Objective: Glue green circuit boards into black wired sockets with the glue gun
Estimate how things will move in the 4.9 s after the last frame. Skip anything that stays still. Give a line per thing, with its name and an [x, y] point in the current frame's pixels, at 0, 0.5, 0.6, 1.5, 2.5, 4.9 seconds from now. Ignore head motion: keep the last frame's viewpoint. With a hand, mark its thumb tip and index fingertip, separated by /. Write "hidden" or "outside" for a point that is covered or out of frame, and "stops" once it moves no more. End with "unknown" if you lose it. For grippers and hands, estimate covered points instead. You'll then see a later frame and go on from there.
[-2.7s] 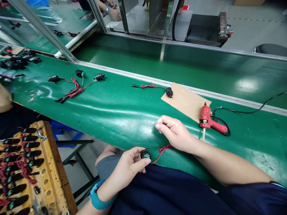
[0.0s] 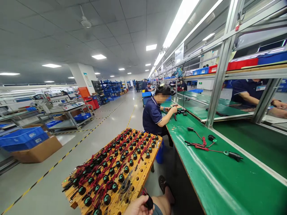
black wired socket with green circuit board: [148, 202] [137, 171] [140, 168] hidden [147, 161] [146, 159]
black wired socket with green circuit board: [234, 156] [234, 156] [234, 156] [234, 156] hidden [235, 172]
left hand: [150, 193]/[151, 199] [136, 168]/[137, 168] [139, 162]/[140, 163] unknown
right hand: [151, 194]/[151, 191] outside outside outside [146, 166]/[146, 161] [232, 173]/[233, 174]

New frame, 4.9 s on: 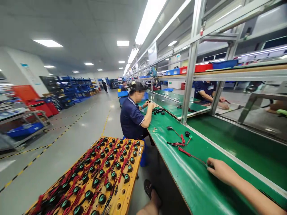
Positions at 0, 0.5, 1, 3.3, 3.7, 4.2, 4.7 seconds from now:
black wired socket with green circuit board: [210, 164] [217, 209] outside outside hidden hidden hidden

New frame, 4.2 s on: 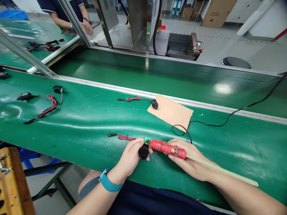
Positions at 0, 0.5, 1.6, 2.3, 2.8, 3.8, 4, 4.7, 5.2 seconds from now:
black wired socket with green circuit board: [143, 150] [143, 151] [145, 148] [143, 142] [139, 139] [122, 170] [120, 173] [119, 179] [120, 177]
red hot glue gun: [168, 149] [168, 150] [168, 153] [162, 153] [164, 147] [191, 127] stops
left hand: [145, 140]/[149, 148] [144, 140]/[150, 148] [145, 142]/[146, 148] [142, 138]/[142, 144] [138, 135]/[138, 139] [121, 160]/[124, 167] [119, 162]/[121, 171] [114, 164]/[128, 165] [124, 174]/[128, 163]
right hand: [171, 157]/[166, 151] [171, 158]/[165, 151] [173, 159]/[169, 155] [167, 155]/[164, 148] [170, 146]/[164, 140] [137, 152]/[139, 153] [134, 154]/[130, 153] [130, 175]/[130, 177] [129, 183]/[133, 180]

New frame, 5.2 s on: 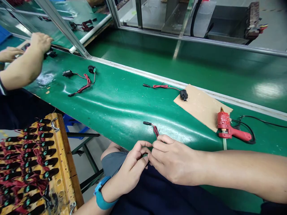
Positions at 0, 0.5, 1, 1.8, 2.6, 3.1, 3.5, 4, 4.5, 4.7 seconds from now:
black wired socket with green circuit board: [145, 156] [145, 159] [144, 160] [142, 152] [133, 147] [135, 149] [136, 148] [132, 142] [136, 146] [138, 148]
left hand: [148, 155]/[152, 147] [148, 158]/[150, 145] [149, 160]/[149, 144] [147, 156]/[146, 145] [137, 150]/[135, 143] [136, 151]/[132, 141] [138, 151]/[133, 140] [136, 145]/[133, 138] [140, 146]/[138, 148] [141, 145]/[139, 150]
right hand: [154, 164]/[157, 163] [153, 159]/[158, 164] [155, 159]/[151, 160] [147, 157]/[145, 157] [157, 161]/[153, 161] [143, 149]/[144, 155] [142, 148]/[146, 155] [149, 139]/[148, 142] [148, 140]/[144, 140] [148, 143]/[146, 144]

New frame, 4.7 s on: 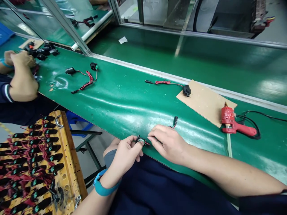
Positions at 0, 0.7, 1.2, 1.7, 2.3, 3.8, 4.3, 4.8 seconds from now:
left hand: [143, 140]/[142, 144] [144, 142]/[143, 146] [144, 141]/[142, 144] [146, 146]/[143, 142] [146, 144]/[143, 144] [149, 147]/[143, 145] [146, 145]/[143, 148] [145, 146]/[142, 148]
right hand: [151, 136]/[149, 138] [151, 128]/[155, 133] [152, 142]/[151, 146] [149, 145]/[147, 148] [196, 92]/[196, 89] [151, 141]/[153, 145] [155, 142]/[151, 144] [148, 194]/[157, 182]

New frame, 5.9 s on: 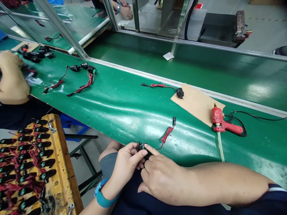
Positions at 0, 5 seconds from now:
left hand: [147, 149]/[143, 149] [77, 79]/[84, 76]

